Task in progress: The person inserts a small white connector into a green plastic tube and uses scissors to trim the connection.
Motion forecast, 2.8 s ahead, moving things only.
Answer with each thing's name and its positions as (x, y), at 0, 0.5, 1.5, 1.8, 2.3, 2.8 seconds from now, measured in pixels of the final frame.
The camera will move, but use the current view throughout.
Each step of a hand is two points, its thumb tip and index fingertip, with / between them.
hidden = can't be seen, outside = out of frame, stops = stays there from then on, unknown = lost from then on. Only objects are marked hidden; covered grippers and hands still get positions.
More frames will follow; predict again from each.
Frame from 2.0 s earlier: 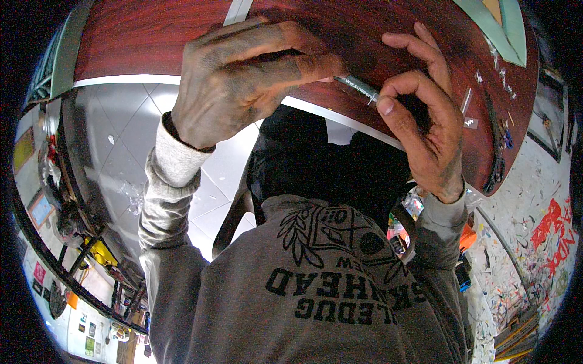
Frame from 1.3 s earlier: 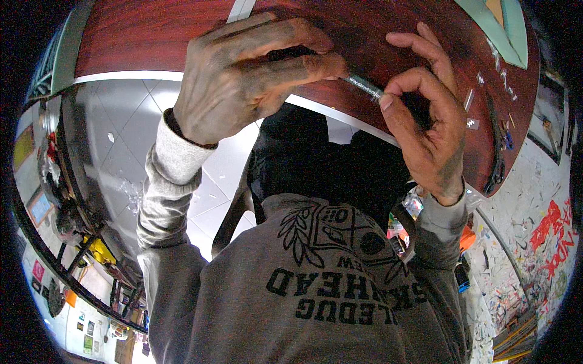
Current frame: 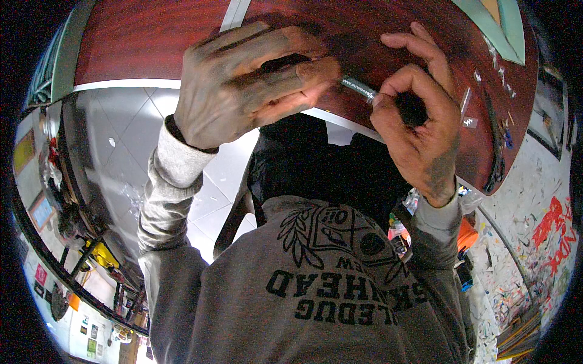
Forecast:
right hand: (387, 102)/(391, 99) (385, 99)/(392, 97) (378, 94)/(389, 95) (378, 97)/(389, 95) (375, 94)/(389, 94) (379, 101)/(388, 100)

